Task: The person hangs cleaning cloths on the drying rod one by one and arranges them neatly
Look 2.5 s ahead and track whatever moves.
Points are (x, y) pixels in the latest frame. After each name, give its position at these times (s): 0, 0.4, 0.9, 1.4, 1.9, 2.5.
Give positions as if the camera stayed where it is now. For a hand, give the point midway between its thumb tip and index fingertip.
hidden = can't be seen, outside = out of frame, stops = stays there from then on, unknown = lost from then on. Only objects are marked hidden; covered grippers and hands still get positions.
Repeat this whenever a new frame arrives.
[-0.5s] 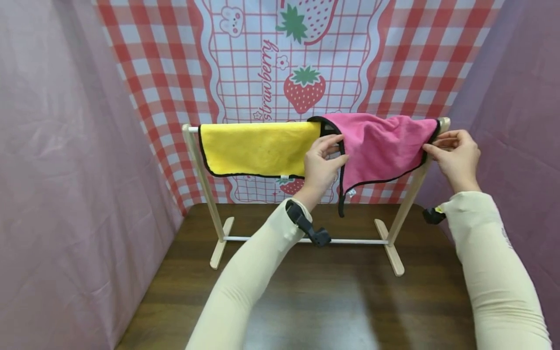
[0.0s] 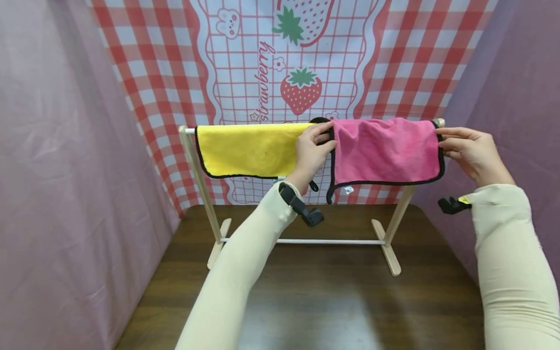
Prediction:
pink cloth with black trim: (386, 151) (388, 150) (386, 152) (375, 156) stops
left hand: (339, 132) (332, 129) (327, 131) (318, 132) (318, 135) (317, 140)
right hand: (441, 136) (451, 132) (454, 137) (438, 151) (431, 153) (433, 153)

